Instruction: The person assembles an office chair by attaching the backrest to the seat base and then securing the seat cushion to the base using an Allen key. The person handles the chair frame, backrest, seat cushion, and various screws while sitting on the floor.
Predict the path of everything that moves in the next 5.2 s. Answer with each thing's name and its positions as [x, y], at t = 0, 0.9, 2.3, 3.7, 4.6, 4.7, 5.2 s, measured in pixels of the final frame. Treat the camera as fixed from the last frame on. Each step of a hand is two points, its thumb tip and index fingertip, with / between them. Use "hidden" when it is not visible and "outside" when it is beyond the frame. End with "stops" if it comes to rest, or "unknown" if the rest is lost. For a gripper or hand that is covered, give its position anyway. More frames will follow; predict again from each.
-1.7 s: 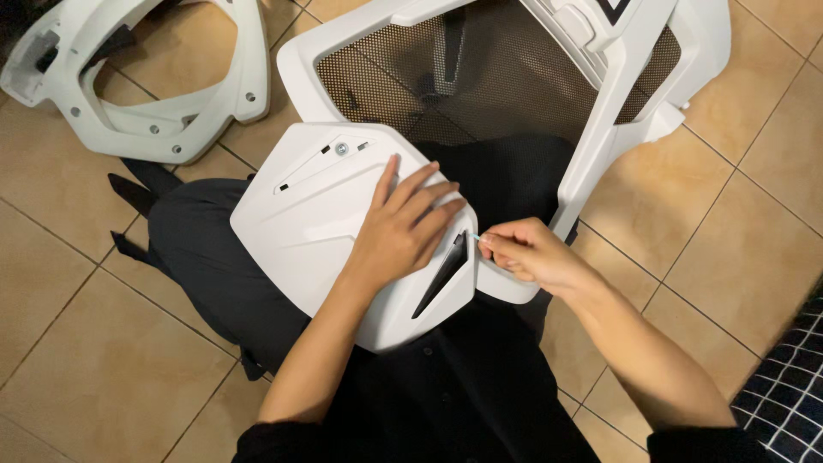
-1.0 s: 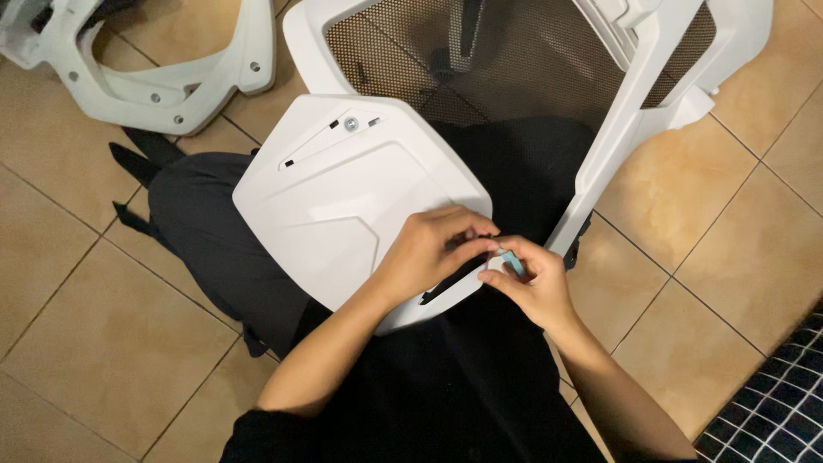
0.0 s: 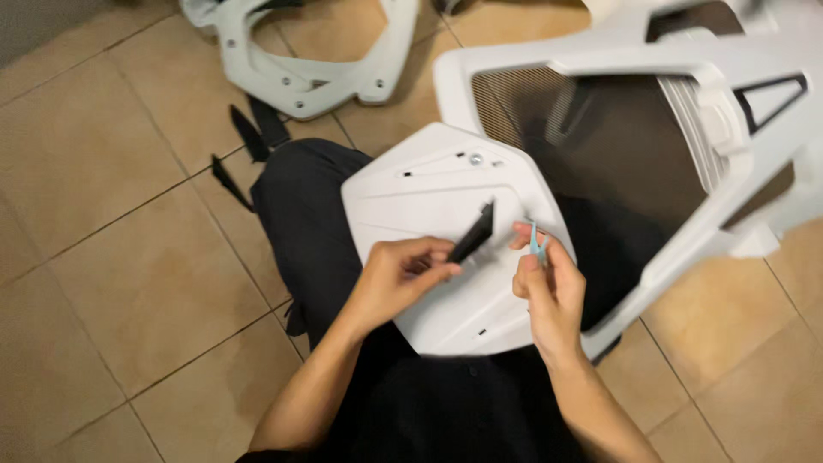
white mesh chair backrest with headrest: [572, 180] [555, 150] [606, 189] [652, 203] [663, 203] [663, 203] [629, 182]
black plastic trim strip: [472, 235] [231, 173] stops
light blue tweezers: [536, 244] [361, 147] [447, 82] hidden hidden hidden hidden
silver Allen key: hidden hidden [462, 148] hidden [440, 104] [435, 94] [756, 151]
left hand: [455, 269]/[450, 247] [282, 125]/[280, 118] [449, 140]/[448, 143] [452, 140]/[455, 131] [433, 95]/[431, 93] [429, 90]/[427, 88] [455, 101]/[450, 104]
right hand: [523, 260]/[521, 237] [374, 156]/[388, 148] [459, 91]/[470, 89] [530, 155]/[537, 141] [447, 112]/[461, 96] [436, 100]/[445, 96] [727, 153]/[728, 181]

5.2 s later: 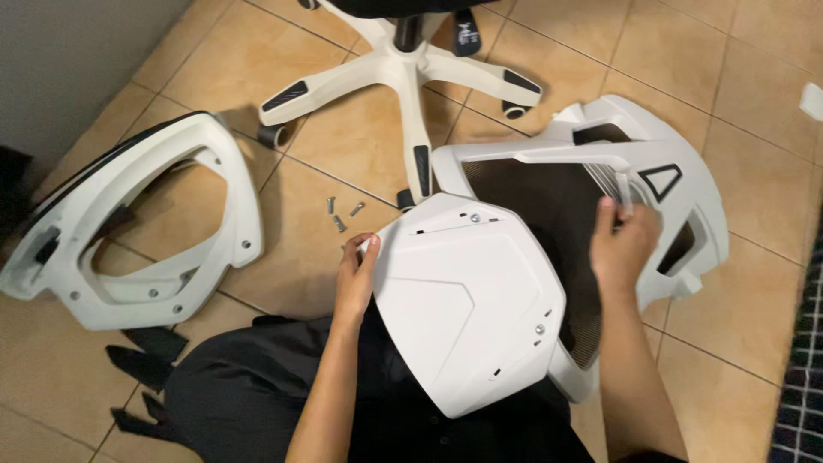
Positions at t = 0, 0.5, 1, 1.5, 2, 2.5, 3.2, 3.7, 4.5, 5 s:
white mesh chair backrest with headrest: [547, 251] [541, 273] [492, 245] [489, 239] [499, 255] [508, 256] [486, 241] [481, 255] stops
silver Allen key: [625, 193] [688, 257] [629, 165] [620, 172] [526, 297] [532, 347] [499, 321] [474, 365] [465, 372] [482, 384]
left hand: [373, 236]/[370, 235] [373, 241]/[365, 250] [285, 280]/[278, 302] [299, 269]/[290, 274] [417, 259]/[397, 243] [335, 286]/[293, 279] [304, 247]/[275, 263] [407, 352]/[400, 343] [446, 386]/[438, 378] [476, 399]/[464, 375]
right hand: [606, 201]/[618, 220] [636, 257]/[677, 269] [581, 178]/[610, 175] [599, 180]/[612, 181] [541, 309]/[531, 310] [532, 352]/[525, 349] [498, 334]/[492, 330] [482, 370]/[485, 354] [469, 385]/[480, 383] [488, 400]/[485, 387]

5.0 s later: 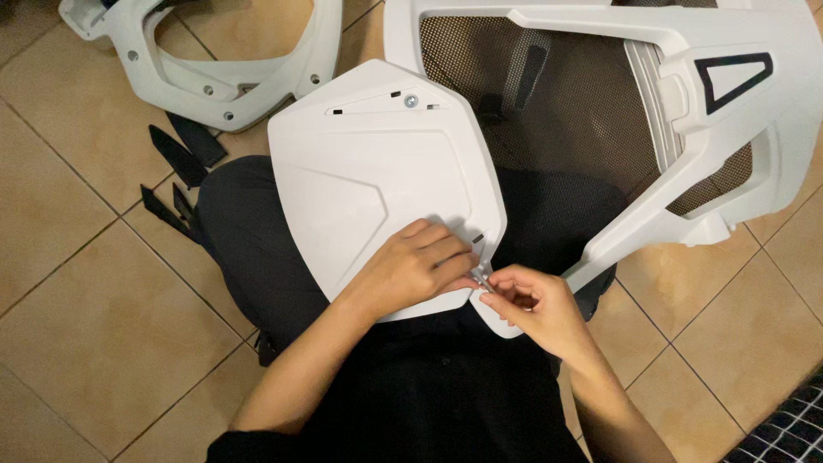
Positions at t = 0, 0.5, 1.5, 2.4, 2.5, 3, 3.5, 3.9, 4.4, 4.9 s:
white mesh chair backrest with headrest: [527, 141] [534, 145] [529, 165] [537, 155] [539, 151] [523, 145] [517, 147] [517, 147] [517, 147] [512, 152]
silver Allen key: [485, 282] [491, 290] [504, 308] [443, 272] [445, 280] [480, 276] [466, 243] [461, 234] [486, 271] [469, 287]
silver screw: hidden hidden hidden [468, 264] [468, 262] [453, 260] [454, 264] [447, 269] [458, 265] hidden
left hand: [475, 289]/[470, 263] [501, 299]/[505, 283] [497, 301]/[497, 281] [427, 283]/[428, 265] [430, 301]/[422, 285] [469, 314]/[487, 286] [434, 272]/[426, 255] [453, 278]/[451, 262] [454, 278]/[451, 255] [472, 273]/[472, 239]
right hand: [485, 302]/[486, 290] [462, 320]/[492, 286] [451, 312]/[481, 305] [454, 322]/[489, 282] [465, 316]/[500, 274] [505, 292]/[506, 277] [470, 218]/[468, 202] [470, 253]/[458, 244] [494, 270]/[485, 257] [470, 289]/[468, 262]

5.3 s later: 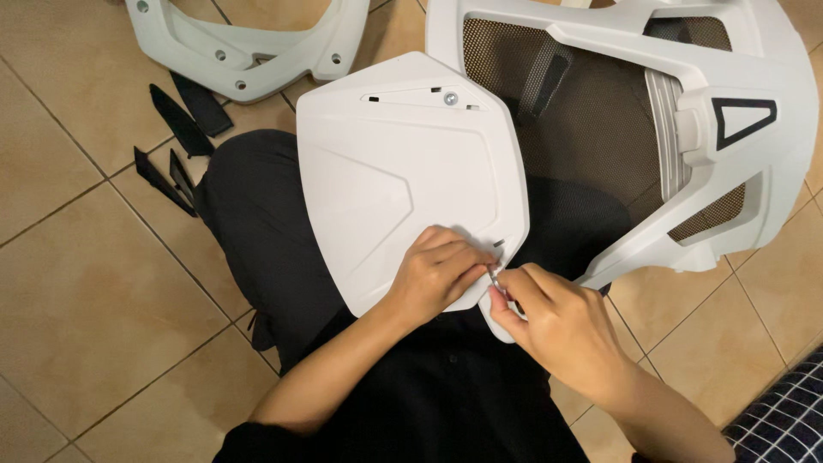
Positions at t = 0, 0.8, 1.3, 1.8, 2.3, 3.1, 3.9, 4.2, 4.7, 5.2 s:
white mesh chair backrest with headrest: [553, 154] [556, 163] [560, 170] [559, 170] [562, 172] [563, 164] [535, 174] [535, 171] [534, 179] [546, 168]
silver Allen key: [496, 282] [496, 271] [491, 270] [486, 270] [481, 269] [484, 267] [487, 256] [487, 252] [496, 266] [490, 241]
left hand: [488, 269]/[487, 262] [489, 272]/[480, 265] [485, 272]/[481, 258] [480, 265]/[473, 248] [473, 257]/[461, 249] [474, 259]/[467, 252] [482, 258]/[465, 252] [484, 261]/[470, 253] [486, 260]/[467, 254] [481, 253]/[465, 250]
right hand: [494, 292]/[508, 288] [504, 309]/[521, 269] [503, 284]/[482, 271] [502, 271]/[494, 265] [476, 294]/[499, 268] [477, 282]/[507, 277] [490, 275]/[481, 262] [494, 282]/[534, 255] [498, 292]/[501, 249] [484, 260]/[517, 262]

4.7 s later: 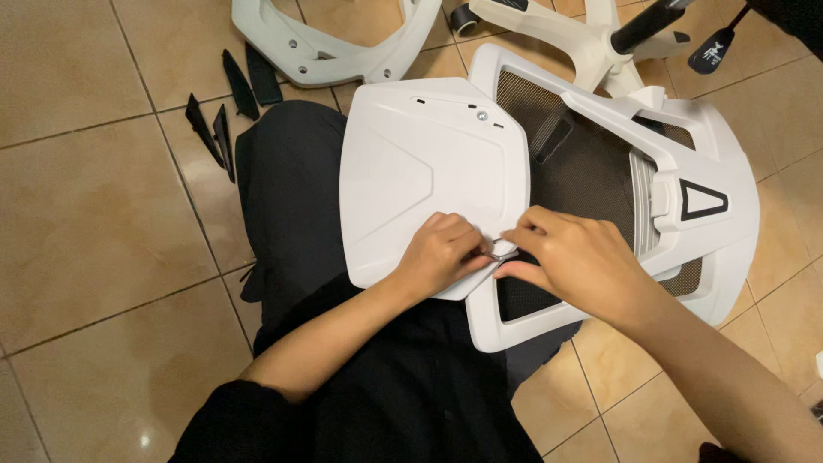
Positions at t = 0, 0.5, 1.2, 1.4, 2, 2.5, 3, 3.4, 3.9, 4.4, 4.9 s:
white mesh chair backrest with headrest: [547, 199] [560, 192] [561, 192] [562, 192] [562, 193] [563, 193] [563, 194] [565, 196] [568, 195] [568, 194] [584, 187]
silver Allen key: [504, 255] [502, 237] [496, 243] [494, 248] [494, 246] [494, 245] [493, 247] [492, 249] [490, 251] [495, 270] [483, 254]
left hand: [490, 261]/[476, 250] [487, 253]/[476, 246] [485, 260]/[477, 249] [485, 260]/[477, 248] [481, 261]/[479, 251] [482, 264]/[484, 250] [484, 264]/[490, 250] [482, 263]/[481, 251] [492, 269]/[489, 249] [493, 268]/[482, 259] [485, 267]/[496, 219]
right hand: [502, 277]/[511, 242] [493, 251]/[521, 260] [482, 268]/[509, 263] [481, 275]/[512, 260] [512, 257]/[513, 237] [493, 295]/[496, 270] [510, 260]/[505, 249] [491, 271]/[497, 266] [508, 272]/[508, 254] [507, 270]/[515, 241] [494, 258]/[500, 240]

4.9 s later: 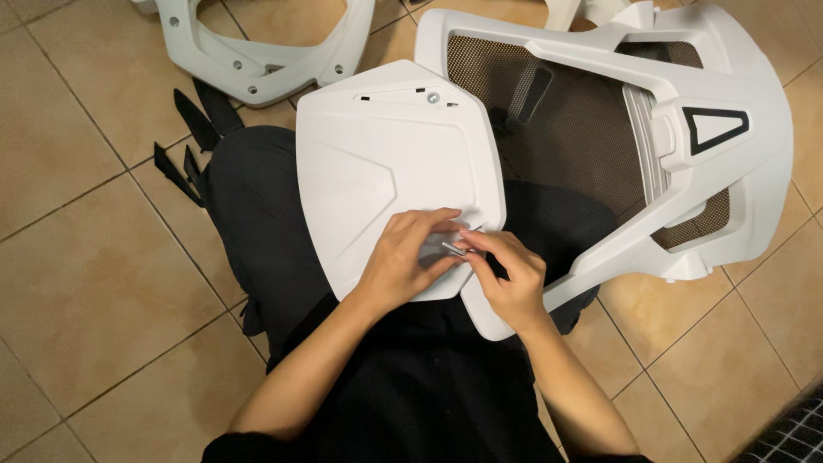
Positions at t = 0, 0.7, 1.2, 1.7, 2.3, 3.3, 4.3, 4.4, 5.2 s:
white mesh chair backrest with headrest: [534, 161] [534, 161] [534, 161] [534, 161] [534, 161] [541, 146] [549, 154] [551, 156] [555, 160]
silver Allen key: [455, 248] [447, 254] [504, 267] [546, 225] [550, 202] [453, 98] [461, 110] [465, 112] [468, 122]
left hand: [460, 261]/[457, 212] [450, 265]/[457, 227] [463, 259]/[473, 227] [454, 229]/[453, 203] [334, 87]/[332, 81] [397, 96]/[400, 81] [441, 114]/[442, 104] [439, 115]/[439, 107] [468, 122]/[444, 113]
right hand: [468, 250]/[469, 231] [463, 253]/[462, 241] [472, 255]/[473, 251] [529, 233]/[536, 216] [534, 211]/[539, 194] [470, 99]/[459, 92] [479, 121]/[480, 109] [485, 123]/[486, 112] [482, 127]/[482, 113]

